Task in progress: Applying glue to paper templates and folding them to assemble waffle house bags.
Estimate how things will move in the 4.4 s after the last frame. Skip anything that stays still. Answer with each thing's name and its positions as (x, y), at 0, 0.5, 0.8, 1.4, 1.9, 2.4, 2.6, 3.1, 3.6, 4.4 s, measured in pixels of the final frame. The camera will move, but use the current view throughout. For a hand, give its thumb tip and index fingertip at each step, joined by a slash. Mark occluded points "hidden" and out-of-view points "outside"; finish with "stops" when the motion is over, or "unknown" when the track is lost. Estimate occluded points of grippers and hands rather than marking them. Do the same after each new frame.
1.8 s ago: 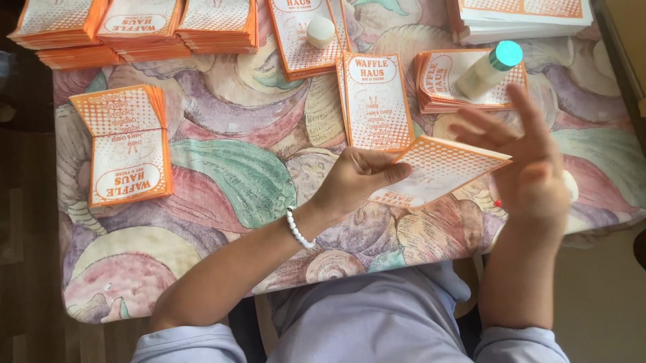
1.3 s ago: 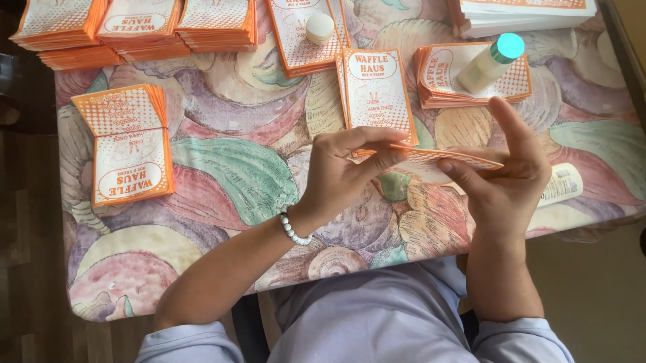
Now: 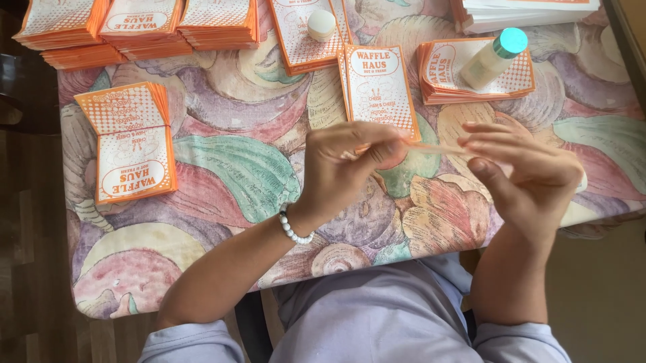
orange and white Waffle Haus paper bag: (429, 149) (419, 175) (431, 163) (434, 159) (433, 157) (434, 149) (428, 137) (406, 149) (419, 152) (404, 158)
left hand: (400, 147)/(402, 137) (407, 157)/(406, 135) (389, 127)/(384, 125) (383, 122)/(382, 116) (382, 122)/(381, 119) (380, 119)/(382, 112) (383, 122)/(388, 118) (390, 133)/(390, 130) (369, 116)/(369, 108) (376, 126)/(377, 123)
right hand: (459, 168)/(472, 145) (433, 189)/(455, 126) (488, 165)/(555, 113) (494, 153)/(570, 103) (495, 149)/(567, 100) (489, 154)/(545, 96) (448, 159)/(479, 100) (403, 133)/(412, 132) (485, 149)/(493, 154) (440, 163)/(446, 164)

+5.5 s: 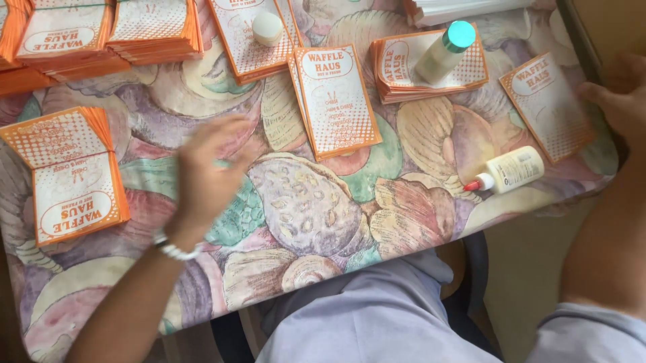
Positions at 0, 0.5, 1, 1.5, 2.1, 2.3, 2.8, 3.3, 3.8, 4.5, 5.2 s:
orange and white Waffle Haus paper bag: (337, 101) (337, 101) (337, 101) (337, 101) (338, 96) (331, 97) (305, 103) (366, 114) (365, 124) (365, 130) (364, 134)
white glue bottle with red nozzle: (512, 170) (512, 170) (512, 170) (512, 170) (512, 170) (512, 170) (512, 170) (512, 170) (512, 170) (502, 164) (428, 195)
right hand: (580, 86)/(618, 57) (611, 182)/(612, 174) (599, 177)/(613, 164) (537, 142)/(546, 144) (350, 143)/(361, 121) (347, 140)/(345, 107) (340, 159)/(341, 138) (427, 134)/(439, 112) (454, 139)/(480, 114) (506, 157)/(511, 160) (410, 187)/(432, 176)

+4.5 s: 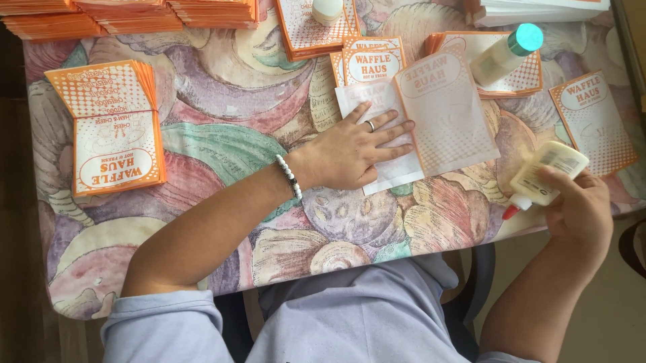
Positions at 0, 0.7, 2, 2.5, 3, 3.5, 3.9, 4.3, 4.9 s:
orange and white Waffle Haus paper bag: (414, 123) (416, 127) (415, 126) (415, 126) (414, 125) (414, 125) (414, 124) (381, 144) (380, 145)
white glue bottle with red nozzle: (546, 175) (477, 195) (445, 200) (456, 195) (455, 194) (468, 193) (487, 185) (553, 182) (550, 202)
left hand: (381, 169)/(414, 145) (383, 194)/(421, 158) (385, 198)/(419, 159) (383, 196)/(419, 158) (383, 197)/(419, 158) (382, 196)/(419, 157) (380, 196)/(418, 158) (382, 186)/(400, 160) (395, 191)/(407, 169)
right hand: (549, 169)/(553, 172) (457, 185)/(480, 178) (423, 190)/(444, 189) (437, 183)/(463, 189) (439, 181)/(458, 182) (460, 175)/(483, 181) (475, 165)/(489, 174) (558, 172)/(555, 175) (540, 191)/(558, 191)

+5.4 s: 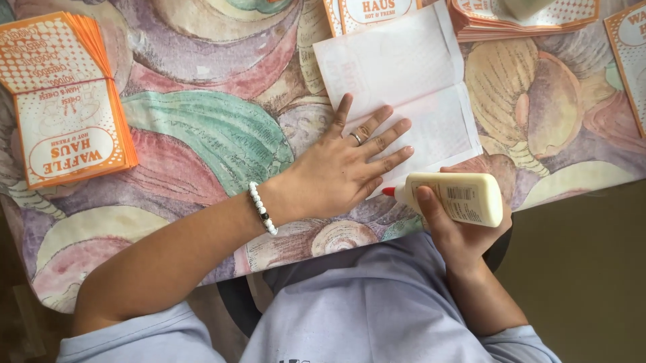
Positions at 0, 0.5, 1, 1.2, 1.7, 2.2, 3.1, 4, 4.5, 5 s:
orange and white Waffle Haus paper bag: (398, 101) (397, 102) (397, 103) (397, 103) (396, 103) (396, 104) (397, 104) (410, 109) (421, 116) (432, 179)
white glue bottle with red nozzle: (451, 198) (429, 207) (432, 204) (495, 188) (529, 179) (550, 175) (581, 162) (617, 151) stops
left hand: (389, 181)/(416, 150) (378, 187)/(409, 152) (378, 187)/(409, 152) (378, 189)/(411, 153) (376, 188)/(409, 153) (376, 188)/(407, 154) (376, 188)/(407, 152) (363, 175)/(396, 172) (387, 209)/(396, 205) outside/(324, 7)
right hand: (423, 187)/(445, 184) (406, 196)/(429, 190) (414, 191)/(437, 190) (474, 169)/(501, 175) (509, 159)/(551, 174) (531, 153)/(570, 173) (574, 142)/(601, 157) (505, 121)/(525, 100) (448, 127)/(463, 115) (499, 221)/(488, 212)

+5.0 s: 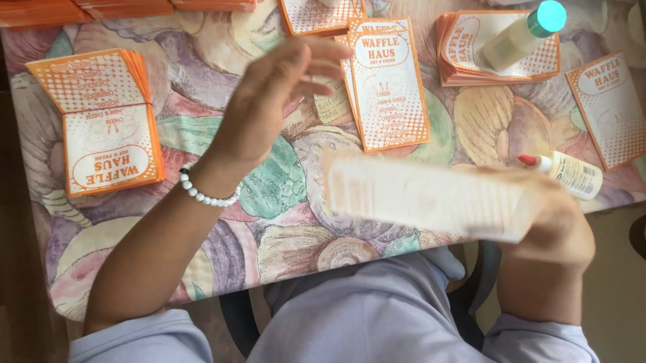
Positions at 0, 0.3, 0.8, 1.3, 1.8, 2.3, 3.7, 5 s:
orange and white Waffle Haus paper bag: (429, 199) (421, 253) (431, 214) (437, 185) (422, 196) (409, 185) (398, 183) (422, 163)
left hand: (305, 57)/(346, 62) (385, 213)/(390, 202) (405, 201)/(401, 194) (407, 192)/(408, 154) (402, 183)/(404, 173) (398, 178)/(400, 173) (369, 160)/(371, 150) (362, 137)/(363, 130)
right hand: (485, 233)/(477, 227) (467, 234)/(456, 229) (518, 233)/(527, 132) (449, 180)/(526, 126) (457, 189)/(533, 132) (402, 199)/(426, 147) (456, 155)/(463, 150) (486, 157)/(532, 115)

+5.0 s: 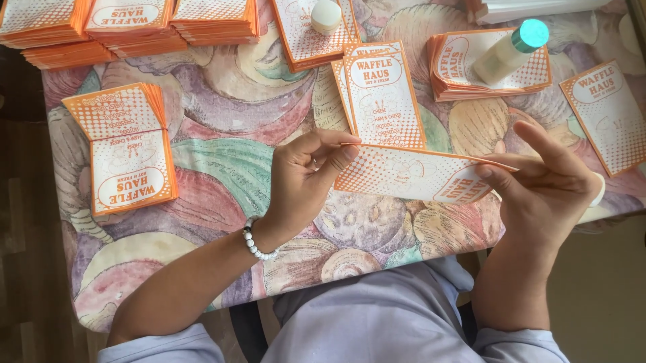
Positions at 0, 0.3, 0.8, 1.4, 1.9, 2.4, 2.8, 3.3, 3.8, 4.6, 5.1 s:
orange and white Waffle Haus paper bag: (416, 173) (418, 177) (418, 183) (383, 185) (421, 178) (424, 168) (445, 151) (623, 112) (606, 97) (593, 116) (593, 116)
orange and white Waffle Haus paper bag: (385, 103) (385, 103) (385, 103) (385, 103) (385, 103) (385, 103) (385, 103) (385, 103) (385, 103) (373, 105) (346, 136)
left hand: (356, 151)/(357, 144) (357, 154)/(357, 148) (371, 168)/(372, 165) (374, 179)/(377, 176) (360, 160)/(362, 155) (356, 157)/(357, 150) (362, 170)/(372, 165) (360, 159)/(360, 158) (332, 132)/(328, 152) (372, 190)/(377, 154) (346, 142)/(354, 133)
right hand: (479, 165)/(521, 124) (481, 164)/(522, 124) (460, 176)/(475, 140) (397, 186)/(404, 188) (482, 184)/(493, 156) (501, 166)/(504, 170) (438, 198)/(447, 157) (636, 118)/(620, 143) (574, 128)/(638, 81) (388, 165)/(397, 131) (388, 175)/(405, 155)

